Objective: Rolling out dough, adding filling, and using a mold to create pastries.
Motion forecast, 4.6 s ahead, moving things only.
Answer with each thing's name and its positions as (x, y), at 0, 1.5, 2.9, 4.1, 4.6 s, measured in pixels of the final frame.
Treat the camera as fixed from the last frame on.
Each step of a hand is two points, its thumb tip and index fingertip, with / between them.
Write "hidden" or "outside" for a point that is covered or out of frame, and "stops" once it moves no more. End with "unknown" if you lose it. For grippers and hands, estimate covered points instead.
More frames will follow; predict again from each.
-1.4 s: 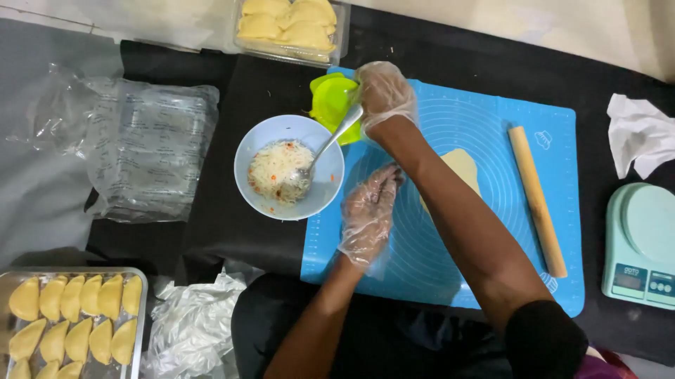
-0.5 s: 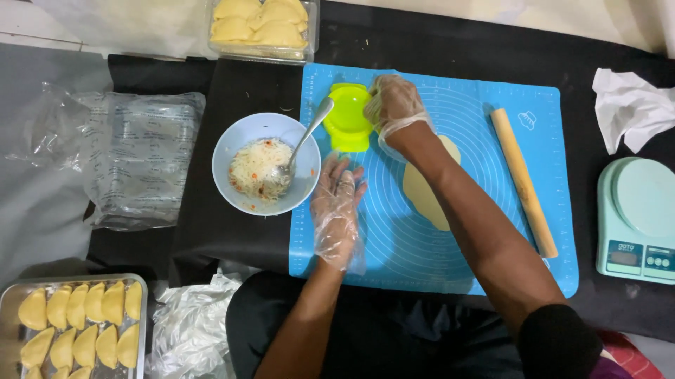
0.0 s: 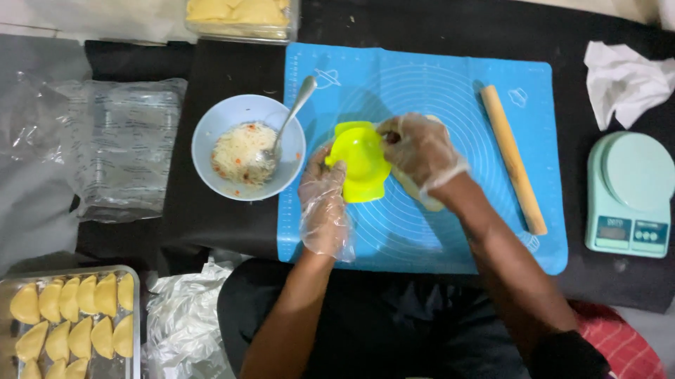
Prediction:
green plastic dumpling mold: (360, 160) (398, 152) stops
rolled dough sheet: (426, 168) (440, 129) (445, 123) (448, 129) (466, 135)
left hand: (338, 160)/(329, 145) (434, 70)/(422, 66) (410, 66)/(421, 64) (436, 99)/(433, 96) (456, 102)/(452, 113)
right hand: (383, 146)/(377, 129) (472, 99)/(469, 84) (455, 78)/(450, 66) (458, 95)/(468, 71) (451, 136)/(458, 126)

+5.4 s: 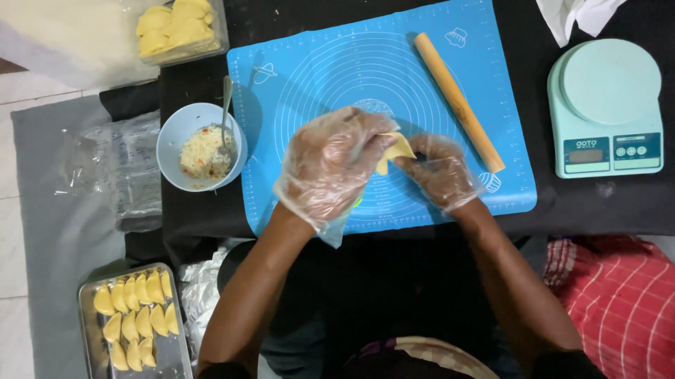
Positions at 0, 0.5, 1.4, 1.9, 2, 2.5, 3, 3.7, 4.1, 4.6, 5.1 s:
rolled dough sheet: (394, 149) (345, 210) (349, 202) (333, 173) (332, 174) (330, 174) (327, 171) (322, 175) (319, 185) (321, 190) (327, 189)
left hand: (388, 136)/(388, 133) (297, 201)/(295, 202) (310, 209)/(309, 210) (298, 176)/(296, 177) (298, 175)/(297, 177) (297, 175)/(298, 176) (291, 173)/(291, 171) (285, 174)/(286, 174) (291, 181)/(286, 173) (292, 181)/(304, 176) (295, 180)/(302, 181)
right hand: (397, 163)/(400, 151) (402, 200)/(405, 192) (390, 182)/(391, 179) (365, 140)/(363, 139) (361, 143)/(362, 139) (358, 144)/(356, 138) (357, 136)/(355, 132) (359, 137)/(356, 128) (332, 170)/(332, 150) (343, 174)/(330, 158) (337, 158)/(338, 157)

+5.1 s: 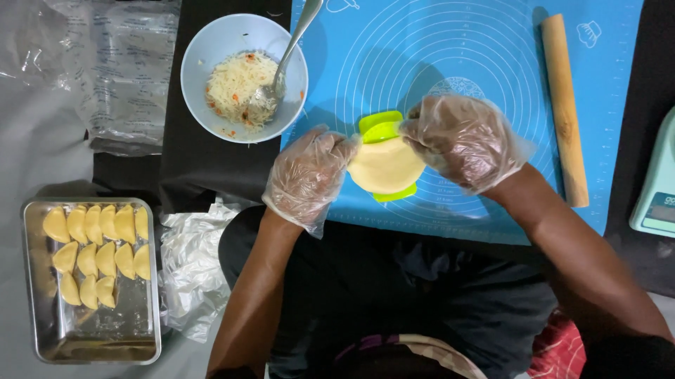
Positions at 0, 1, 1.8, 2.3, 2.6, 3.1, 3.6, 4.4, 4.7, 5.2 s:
rolled dough sheet: (385, 165) (396, 167) (387, 174) (390, 173) (396, 169) (394, 165) (394, 158) (390, 147) stops
left hand: (349, 144)/(356, 146) (362, 153)/(363, 141) (366, 149)/(359, 149) (375, 153)/(367, 133) (385, 156)/(373, 134) (374, 137)/(371, 135) (373, 128)/(373, 123) (364, 115)/(360, 116) (364, 108)/(357, 113) (366, 106)/(351, 118)
right hand: (408, 130)/(409, 128) (435, 135)/(428, 134) (408, 154)/(409, 137) (417, 155)/(419, 142) (401, 135)/(403, 134) (406, 137)/(400, 119) (416, 134)/(411, 125) (413, 100)/(412, 104) (409, 109)/(408, 103) (410, 108)/(413, 88)

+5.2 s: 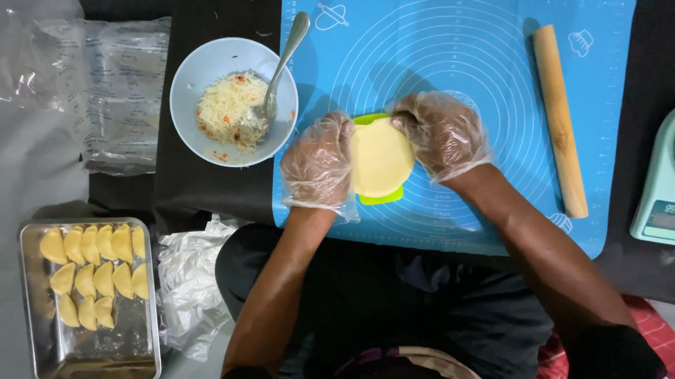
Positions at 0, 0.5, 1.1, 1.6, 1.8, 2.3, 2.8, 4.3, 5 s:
rolled dough sheet: (380, 157) (376, 160) (379, 161) (379, 148) (378, 147) (370, 148) (369, 161) (386, 176) (386, 176)
metal spoon: (276, 77) (276, 77) (276, 77) (276, 77) (276, 77) (276, 77) (276, 77) (243, 139) (252, 118)
left hand: (355, 119)/(342, 131) (348, 119)/(344, 121) (354, 130)/(346, 119) (378, 174)/(349, 115) (380, 189)/(348, 115) (380, 191)/(349, 124) (379, 210)/(342, 132) (194, 119)/(188, 83) (202, 122)/(193, 84)
right hand: (396, 119)/(398, 101) (397, 143)/(389, 120) (394, 106)/(390, 115) (387, 185)/(402, 113) (383, 189)/(403, 115) (372, 223)/(375, 147) (354, 124)/(360, 66) (312, 171)/(316, 157) (348, 146)/(343, 138)

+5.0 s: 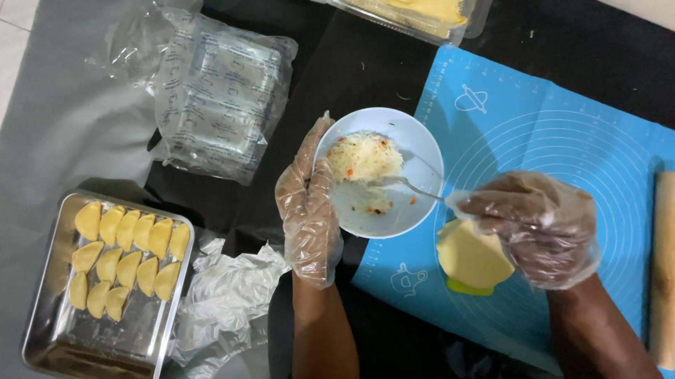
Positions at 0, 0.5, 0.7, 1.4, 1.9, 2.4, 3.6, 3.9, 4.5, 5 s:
metal spoon: (416, 189) (425, 192) (428, 204) (422, 211) (425, 196) (471, 198) (557, 253) (584, 234) (410, 176) (425, 170)
light blue bowl of filling: (380, 173) (388, 177) (389, 179) (383, 174) (382, 173) (386, 176) (372, 166) (375, 165) (362, 159) (407, 185)
spoonful of shredded filling: hidden (375, 201) (379, 205) (368, 211) (371, 198) (405, 195) (476, 236) (472, 241) stops
left hand: (328, 165)/(325, 123) (333, 179)/(333, 128) (334, 182)/(334, 130) (328, 170)/(330, 126) (327, 172)/(330, 127) (331, 183)/(331, 133) (325, 169)/(324, 131) (328, 168)/(325, 132) (313, 158)/(317, 116) (388, 272)/(376, 247)
right hand: (484, 224)/(476, 212) (481, 217)/(486, 208) (492, 219)/(488, 210) (478, 193)/(465, 214) (485, 178)/(476, 186) (551, 182)/(536, 197) (629, 281)/(626, 268) (671, 228)/(660, 265) (465, 150)/(471, 135) (499, 197)/(482, 185)

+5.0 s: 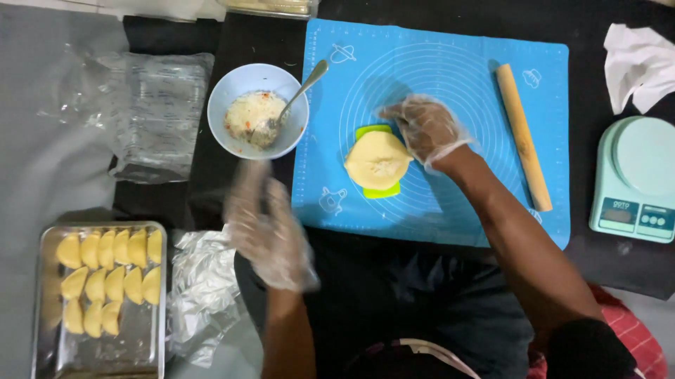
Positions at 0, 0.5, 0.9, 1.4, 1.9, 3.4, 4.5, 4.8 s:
green plastic dumpling mold: (378, 161) (385, 185) (380, 194) (389, 200) (409, 203) (413, 185) (407, 91) (407, 78)
rolled dough sheet: (378, 160) (384, 183) (379, 191) (388, 199) (408, 201) (416, 171) (412, 73) (410, 55)
spoonful of shredded filling: (383, 166) (389, 190) (383, 199) (391, 208) (409, 209) hidden hidden hidden
left hand: (275, 172)/(261, 154) (371, 226)/(377, 217) (373, 220)/(374, 207) (381, 227)/(380, 215) (393, 231)/(394, 214) (419, 181)/(400, 175) (431, 109)/(407, 70) (441, 76)/(397, 41)
right hand: (396, 121)/(382, 115) (399, 147)/(388, 144) (396, 162)/(392, 153) (402, 162)/(401, 159) (431, 173)/(427, 163) (413, 215)/(429, 184) (427, 84)/(425, 68) (424, 70)/(425, 61)

